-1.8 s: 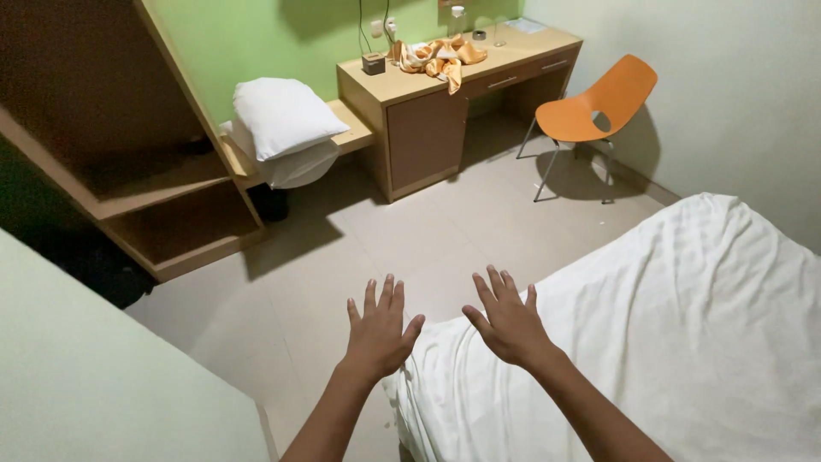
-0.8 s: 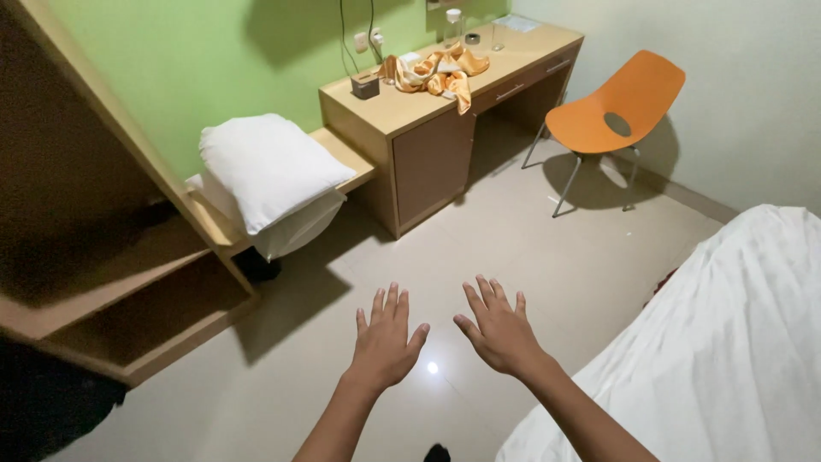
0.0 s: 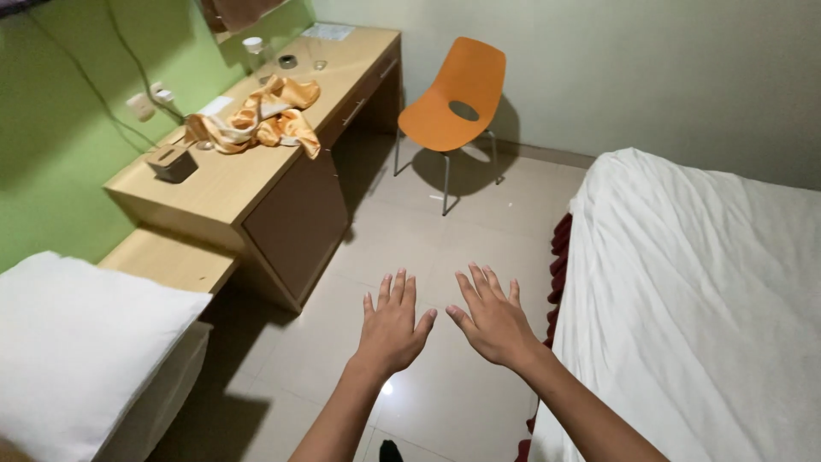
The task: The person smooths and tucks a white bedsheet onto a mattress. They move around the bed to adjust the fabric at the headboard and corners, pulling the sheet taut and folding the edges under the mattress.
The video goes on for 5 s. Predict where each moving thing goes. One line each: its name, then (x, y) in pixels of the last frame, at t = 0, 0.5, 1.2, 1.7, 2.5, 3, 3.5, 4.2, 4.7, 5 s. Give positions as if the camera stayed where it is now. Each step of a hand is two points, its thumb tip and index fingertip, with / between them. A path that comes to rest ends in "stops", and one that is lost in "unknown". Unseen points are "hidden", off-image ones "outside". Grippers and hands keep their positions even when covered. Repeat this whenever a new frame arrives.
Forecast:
left hand: (432, 314)/(409, 279) (431, 237)/(421, 209) (487, 157)/(480, 140) (515, 108)/(510, 94) (560, 54)/(559, 46) (609, 32)/(608, 26) (636, 19)/(639, 14) (653, 27)/(665, 19) (735, 20)/(751, 15) (798, 18)/(815, 16)
right hand: (451, 309)/(461, 274) (455, 240)/(475, 216) (516, 163)/(534, 151) (542, 114)/(558, 105) (581, 65)/(599, 60) (626, 43)/(644, 37) (645, 35)/(665, 32) (668, 19)/(690, 19) (747, 20)/(774, 24) (801, 24)/outside

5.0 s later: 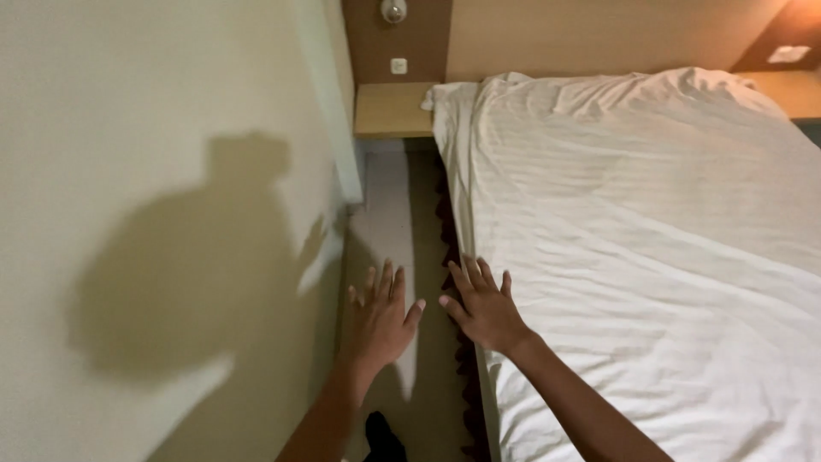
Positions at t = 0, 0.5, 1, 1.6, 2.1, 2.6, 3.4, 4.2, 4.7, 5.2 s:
left hand: (421, 299)/(398, 266) (447, 212)/(431, 185) (443, 118)/(431, 101) (432, 59)/(422, 47) (425, 26)/(418, 18) (430, 5)/outside outside (459, 6)/outside (464, 39)/(464, 29) (464, 42)/(465, 32)
right hand: (442, 300)/(455, 264) (466, 208)/(483, 184) (463, 114)/(477, 99) (450, 58)/(461, 48) (445, 26)/(456, 17) (446, 1)/outside outside (468, 7)/(483, 0) (473, 45)/(485, 39) (475, 50)/(486, 40)

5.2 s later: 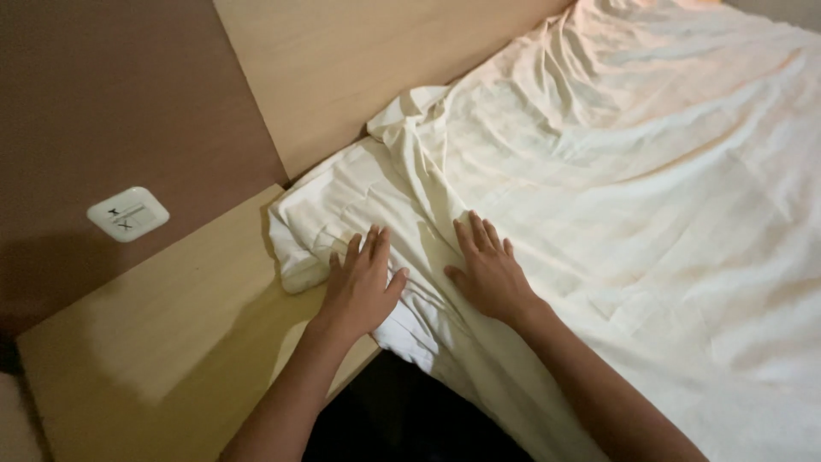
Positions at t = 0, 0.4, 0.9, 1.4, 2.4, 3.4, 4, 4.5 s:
white bedsheet: (597, 218) (597, 218) (534, 281) (537, 260) (347, 185) (381, 137) (479, 116) (443, 103)
left hand: (404, 270)/(381, 227) (392, 279)/(396, 230) (387, 287)/(428, 247) (404, 285)/(440, 264) (324, 253)/(358, 224) (390, 229)/(362, 192) (462, 198)/(414, 174) (443, 194)/(393, 174)
right hand: (448, 272)/(460, 221) (445, 309)/(460, 248) (435, 333)/(439, 283) (437, 329)/(450, 288) (353, 291)/(367, 254) (409, 218)/(397, 188) (437, 164)/(427, 153) (408, 170)/(391, 151)

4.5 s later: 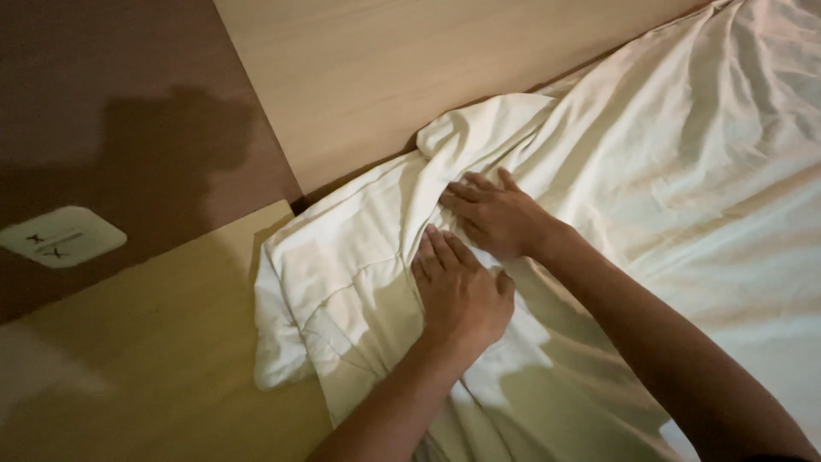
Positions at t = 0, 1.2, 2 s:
white bedsheet: (577, 250) (571, 260) (564, 285)
left hand: (502, 273)/(441, 231) (439, 257)/(372, 231) (406, 299)/(381, 259)
right hand: (460, 223)/(443, 193) (456, 200)/(465, 165) (440, 232)/(414, 199)

